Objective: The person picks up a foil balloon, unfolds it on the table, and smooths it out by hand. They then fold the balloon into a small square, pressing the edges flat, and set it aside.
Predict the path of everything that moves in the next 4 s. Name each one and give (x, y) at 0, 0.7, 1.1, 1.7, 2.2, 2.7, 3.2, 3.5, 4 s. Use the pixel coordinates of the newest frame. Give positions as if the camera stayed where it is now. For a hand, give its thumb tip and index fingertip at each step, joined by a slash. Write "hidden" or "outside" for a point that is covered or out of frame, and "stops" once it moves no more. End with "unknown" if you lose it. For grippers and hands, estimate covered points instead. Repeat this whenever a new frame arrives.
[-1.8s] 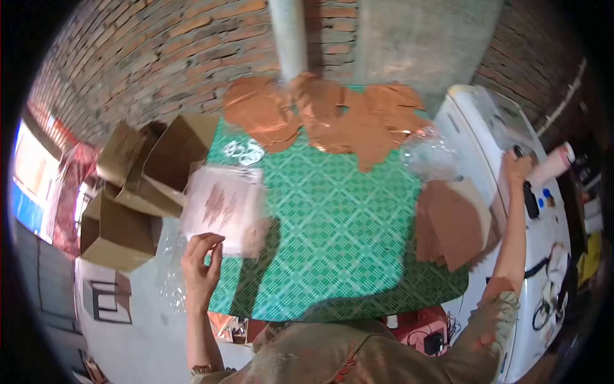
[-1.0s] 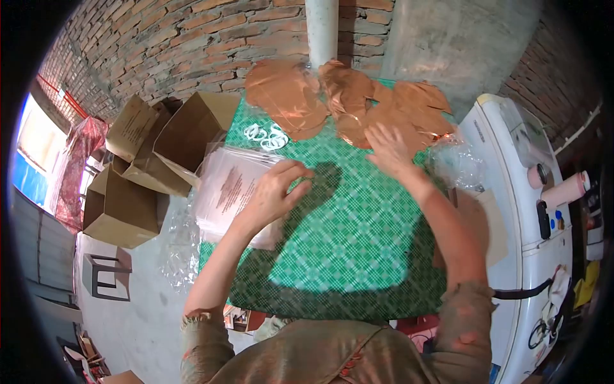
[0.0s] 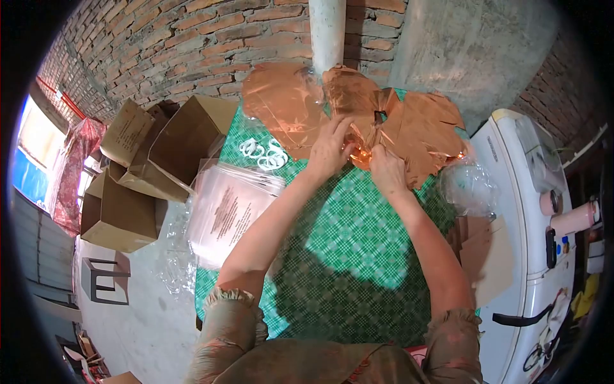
copper foil letter A balloon: (357, 115) (357, 117) (357, 116) (358, 113) (366, 104) (359, 95) (328, 255) (333, 263) (329, 268)
left hand: (353, 144)/(352, 120) (350, 135)/(349, 118) (335, 130)/(338, 126) (282, 108)/(287, 92) (370, 115)/(370, 113) (322, 101)/(334, 90) (322, 336)/(332, 324) (319, 341)/(331, 329) (317, 348)/(326, 327)
right hand: (372, 156)/(375, 154) (371, 145)/(378, 151) (379, 142)/(381, 142) (383, 140)/(384, 143) (360, 155)/(361, 145) (348, 150)/(349, 130) (356, 140)/(360, 126) (391, 175)/(390, 162) (379, 226)/(382, 207)

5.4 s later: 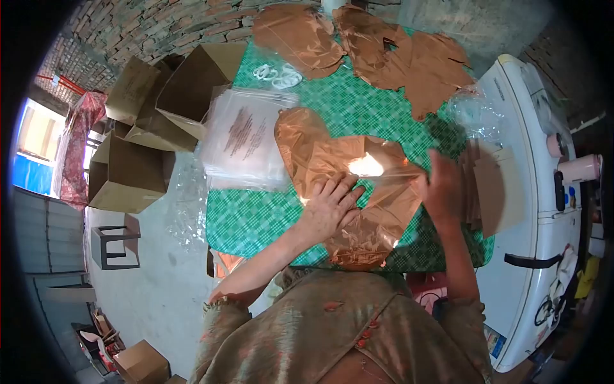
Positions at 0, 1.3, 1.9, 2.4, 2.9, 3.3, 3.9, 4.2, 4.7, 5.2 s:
copper foil letter A balloon: (350, 178) (337, 172) stops
copper foil shaped balloon: (299, 40) (299, 40) (299, 40) (293, 36) (294, 33) (295, 34) (296, 32) (294, 30) (292, 25) outside
left hand: (356, 214)/(362, 188) (339, 212)/(350, 184) (205, 82)/(202, 90) (301, 60)/(301, 50) (308, 52)/(308, 55) (306, 49)/(305, 55) (309, 50)/(308, 53) (313, 51)/(308, 52) (307, 32)/(302, 32) outside
right hand: (420, 175)/(428, 151) (382, 145)/(387, 135) (323, 67)/(322, 59) (321, 57)/(327, 56) (322, 48)/(326, 41) (328, 63)/(327, 61) (319, 51)/(322, 52) (313, 42)/(314, 41) (309, 61)/(310, 49) (300, 59)/(302, 45)

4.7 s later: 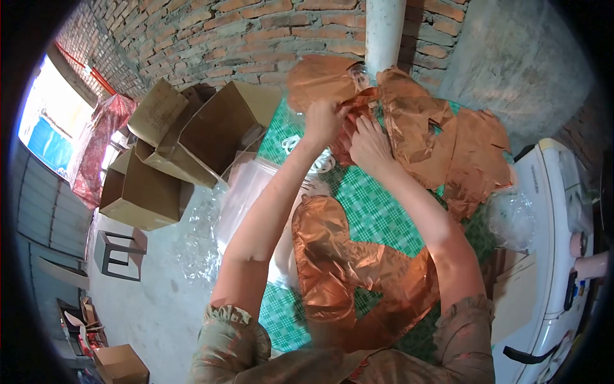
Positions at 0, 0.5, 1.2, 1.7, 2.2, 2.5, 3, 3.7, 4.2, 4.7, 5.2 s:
copper foil shaped balloon: (331, 88) (249, 30) (141, 105) (345, 85) (482, 266) (374, 319) (383, 304) (372, 299) (384, 279) stops
left hand: (348, 107)/(343, 104) (202, 33)/(207, 21) (113, 77)/(120, 70) unknown
right hand: (346, 140)/(349, 124) (336, 136)/(339, 116) (333, 136)/(338, 112) (366, 165)/(364, 121) (413, 256)/(393, 245) (438, 260)/(433, 259) (412, 207)/(417, 202) (402, 199)/(405, 191) (400, 200)/(403, 193) (402, 199)/(405, 192) (399, 198)/(401, 187)

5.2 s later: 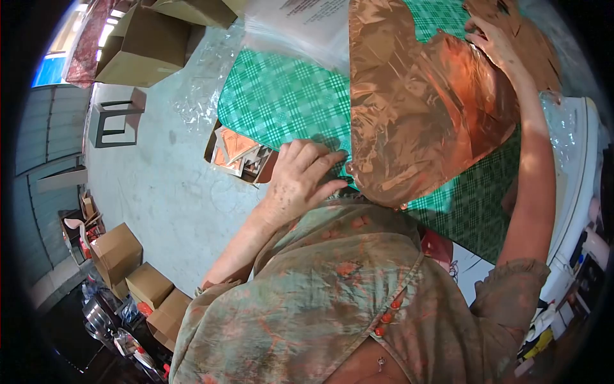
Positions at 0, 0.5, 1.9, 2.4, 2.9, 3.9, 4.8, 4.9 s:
copper foil shaped balloon: (430, 115) (430, 113) (426, 117) (429, 117) (432, 114) (455, 104) (463, 109) (463, 109)
left hand: (342, 187)/(341, 157) (348, 180)/(346, 162) (347, 178)/(346, 167) (348, 179)/(345, 168) (349, 179)/(346, 170) (428, 142)/(444, 106) (441, 122)/(461, 89) (452, 109)/(475, 77)
right hand: (466, 33)/(469, 26) (466, 32)/(466, 25) (448, 126)/(461, 94) (432, 173)/(450, 138) (425, 174)/(442, 140) (453, 157)/(474, 126) (523, 79)/(522, 77) (525, 78)/(525, 76)

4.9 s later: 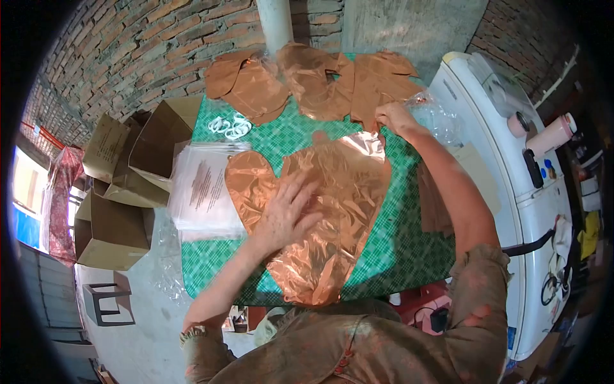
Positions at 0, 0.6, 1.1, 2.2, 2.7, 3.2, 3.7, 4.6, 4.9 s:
copper foil balloon with lobes: (382, 84) (378, 86) (380, 81) (377, 82) (383, 74) (374, 73) (219, 36) (171, 135) (282, 231)
left hand: (318, 214)/(316, 182) (366, 111)/(362, 102) (361, 97)/(359, 99) (358, 95)/(357, 99) (372, 81)/(375, 84) (353, 77)/(358, 77) (124, 42)/(147, 20) (70, 214)/(78, 182) (216, 312)/(209, 292)
right hand: (378, 119)/(377, 117) (378, 110)/(378, 111) (373, 119)/(372, 117) (380, 83)/(387, 84) (367, 104)/(376, 103) (361, 96)/(369, 84) (361, 92)/(368, 78) (279, 127)/(274, 144) (324, 151)/(321, 154)

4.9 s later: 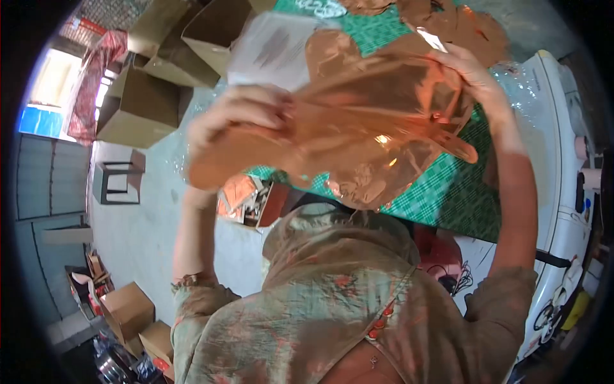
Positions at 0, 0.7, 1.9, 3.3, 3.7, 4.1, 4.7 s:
copper foil balloon with lobes: (360, 110) (391, 131) (392, 137) (393, 131) stops
left hand: (273, 154)/(275, 124) (322, 198)/(322, 179) (333, 202)/(330, 187) (332, 201)/(332, 184) (332, 199)/(332, 184) (333, 199)/(331, 186) (336, 198)/(334, 181)
right hand: (432, 51)/(425, 55) (425, 72)/(427, 72) (435, 66)/(444, 70) (380, 196)/(376, 183) (378, 196)/(375, 183) (376, 197)/(372, 183) (376, 200)/(371, 181)

